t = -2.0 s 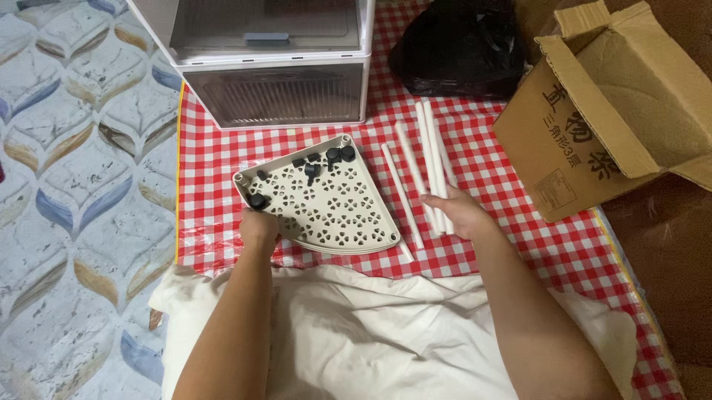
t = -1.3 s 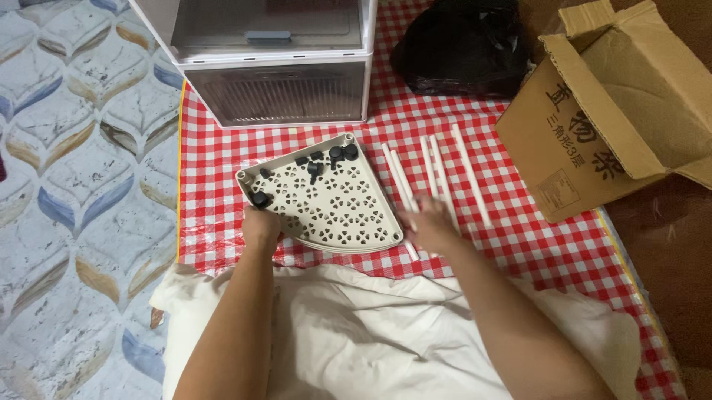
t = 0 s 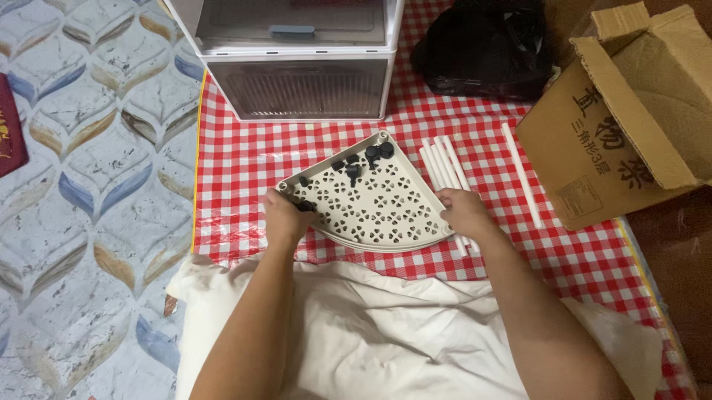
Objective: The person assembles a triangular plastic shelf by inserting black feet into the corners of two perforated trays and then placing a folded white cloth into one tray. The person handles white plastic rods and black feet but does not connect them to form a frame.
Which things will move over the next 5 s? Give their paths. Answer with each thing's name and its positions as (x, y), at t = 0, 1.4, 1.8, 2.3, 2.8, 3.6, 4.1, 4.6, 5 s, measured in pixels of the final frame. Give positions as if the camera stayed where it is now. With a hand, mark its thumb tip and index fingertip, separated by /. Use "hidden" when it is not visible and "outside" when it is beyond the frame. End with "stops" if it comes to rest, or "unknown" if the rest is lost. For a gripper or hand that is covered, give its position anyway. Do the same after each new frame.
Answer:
small black plastic cap: (304, 181) (370, 190) (355, 184) (355, 184) (320, 182) (286, 180) (265, 167) (274, 162) (301, 172)
black plastic foot with stem: (353, 172) (353, 172) (353, 172) (353, 172) (353, 172) (353, 172) (350, 183) (348, 193) (333, 186)
left hand: (315, 215)/(278, 194) (362, 197)/(366, 192) (349, 190)/(359, 182) (351, 193)/(360, 176) (311, 175)/(310, 166) (296, 187)/(294, 183) (262, 170)/(275, 163) (278, 165)/(291, 167) (308, 175)/(322, 171)
right hand: (443, 217)/(435, 197) (431, 212)/(434, 197) (432, 213)/(435, 196) (431, 214)/(434, 196) (431, 214)/(434, 196) (409, 200)/(404, 181) (350, 197)/(349, 181) (379, 182)/(371, 190) (373, 170)/(367, 186)

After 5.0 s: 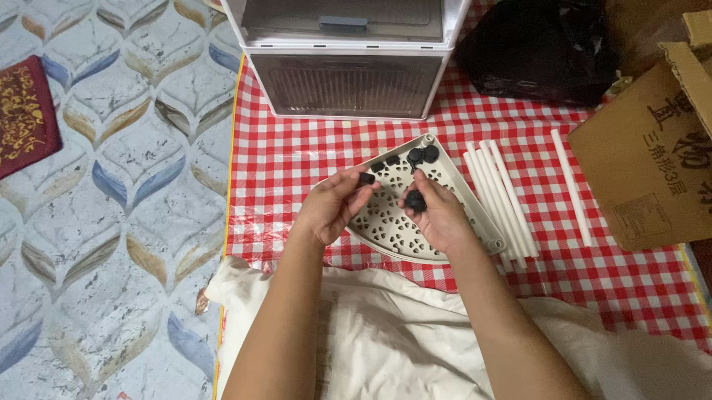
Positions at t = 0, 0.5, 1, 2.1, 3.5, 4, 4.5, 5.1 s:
small black plastic cap: (366, 179) (391, 189) (396, 191) (396, 207) (379, 237) (385, 247) (390, 244) hidden
black plastic foot with stem: (415, 201) (418, 194) (416, 196) (419, 211) (406, 228) (409, 243) (411, 242) (430, 238)
left hand: (351, 175)/(366, 172) (379, 188)/(389, 181) (387, 190)/(393, 185) (398, 211)/(401, 202) (366, 173)/(409, 190) (401, 199)/(432, 224) (403, 203)/(424, 217) (417, 218)/(415, 224)
right hand: (421, 173)/(412, 189) (431, 163)/(419, 183) (431, 164)/(416, 184) (426, 181)/(414, 199) (399, 235)/(398, 222) (403, 252)/(404, 232) (406, 246)/(407, 223) (424, 222)/(417, 243)

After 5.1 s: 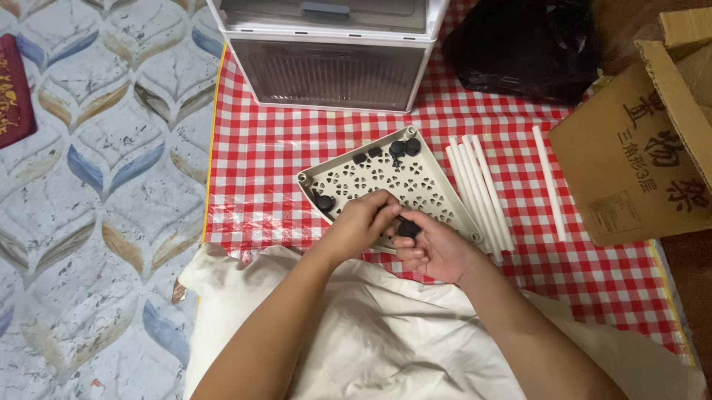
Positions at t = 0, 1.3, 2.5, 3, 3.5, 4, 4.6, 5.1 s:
stacked triangular perforated trays: (390, 194) (390, 194) (390, 194) (386, 195) (366, 191) stops
small black plastic cap: hidden (387, 199) (335, 177) hidden hidden hidden hidden (319, 174)
black plastic foot with stem: (407, 228) (400, 217) (414, 215) (421, 204) (475, 190) (469, 181) stops
black plastic foot with stem: (412, 147) (412, 147) (412, 147) (412, 147) (412, 147) (412, 147) (412, 147) (454, 160)
left hand: (397, 208)/(396, 214) (367, 187)/(382, 200) (328, 166)/(339, 166) (312, 178)/(300, 164) (278, 173)/(268, 171) (286, 180)/(273, 171) (305, 172)/(308, 166) (289, 157)/(321, 151)
right hand: (405, 212)/(397, 234) (392, 217)/(402, 208) (402, 215)/(396, 209) (422, 199)/(414, 195) (477, 195)/(481, 190) (485, 204)/(486, 188) (406, 183)/(398, 166) (400, 169)/(391, 154)

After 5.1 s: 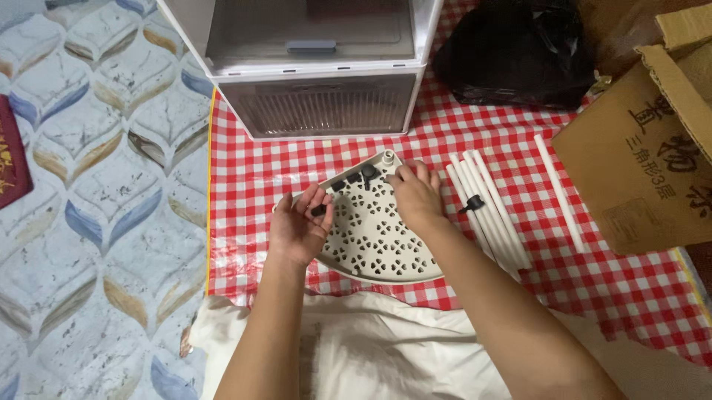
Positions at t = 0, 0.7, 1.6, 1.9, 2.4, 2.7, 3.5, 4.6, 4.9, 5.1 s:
black plastic foot with stem: (460, 190) (504, 196) (492, 213) (491, 216) stops
black plastic foot with stem: (368, 172) (368, 172) (368, 172) (368, 172) (368, 172) (368, 172) (371, 176) (412, 226) (412, 226) (418, 210)
left hand: (286, 196)/(318, 187) (277, 204)/(307, 192) (276, 208)/(307, 193) (276, 209)/(308, 194) stops
right hand: (401, 194)/(390, 179) (486, 198)/(502, 183) (473, 216)/(510, 194) (467, 202)/(489, 176) (385, 209)/(380, 179) (376, 209)/(365, 174) (380, 200)/(365, 174) (439, 204)/(430, 196) (425, 230)/(402, 211) (422, 224)/(415, 210)

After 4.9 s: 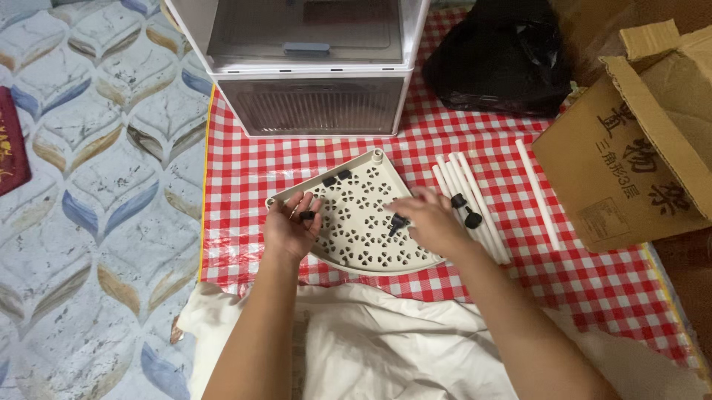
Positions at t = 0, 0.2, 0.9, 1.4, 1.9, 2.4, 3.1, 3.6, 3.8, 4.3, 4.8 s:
small black plastic cap: (307, 216) (306, 216) (307, 215) (306, 214) (263, 217) (234, 216) (289, 208) (309, 218) (311, 219) (309, 218) (305, 218)
black plastic foot with stem: (398, 222) (403, 208) (481, 200) (472, 205) stops
black plastic foot with stem: hidden hidden hidden hidden (294, 226) (296, 224) (399, 210) (492, 226) (491, 226) (485, 229) (485, 229)
left hand: (274, 204)/(302, 194) (274, 205)/(302, 195) (273, 204)/(302, 195) (273, 204)/(302, 194) (224, 219)/(248, 200) (193, 233)/(213, 200) (250, 206)/(278, 185) (275, 203)/(303, 195) (275, 204)/(304, 196) (275, 207)/(304, 196) (269, 208)/(297, 196)
right hand: (409, 226)/(388, 208) (407, 221)/(401, 208) (485, 201)/(492, 204) (480, 202)/(485, 203) (434, 186)/(437, 177) (305, 240)/(294, 216) (397, 220)/(398, 198) (489, 237)/(508, 211) (485, 237)/(505, 210) (487, 237)/(510, 207) (499, 227)/(525, 204)

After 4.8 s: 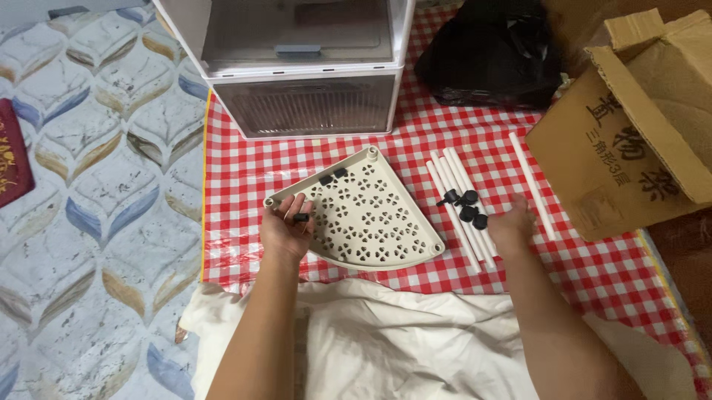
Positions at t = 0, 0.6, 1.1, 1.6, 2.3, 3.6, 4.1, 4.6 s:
small black plastic cap: (300, 217) (272, 218) (267, 215) (262, 219) (269, 219) (280, 219) stops
small black plastic cap: (340, 172) (340, 172) (339, 177) (342, 183) (418, 172) (477, 235) (480, 232) (482, 231)
left hand: (265, 208)/(292, 196) (226, 224)/(256, 194) (221, 227)/(244, 194) (219, 230)/(239, 203) (228, 223)/(251, 198) (242, 216)/(269, 195) stops
right hand: (494, 221)/(518, 197) (363, 201)/(352, 179) (360, 194)/(339, 173) (344, 194)/(342, 180) (425, 179)/(427, 169) (485, 236)/(486, 238) (490, 239)/(493, 237) (466, 189)/(467, 174)

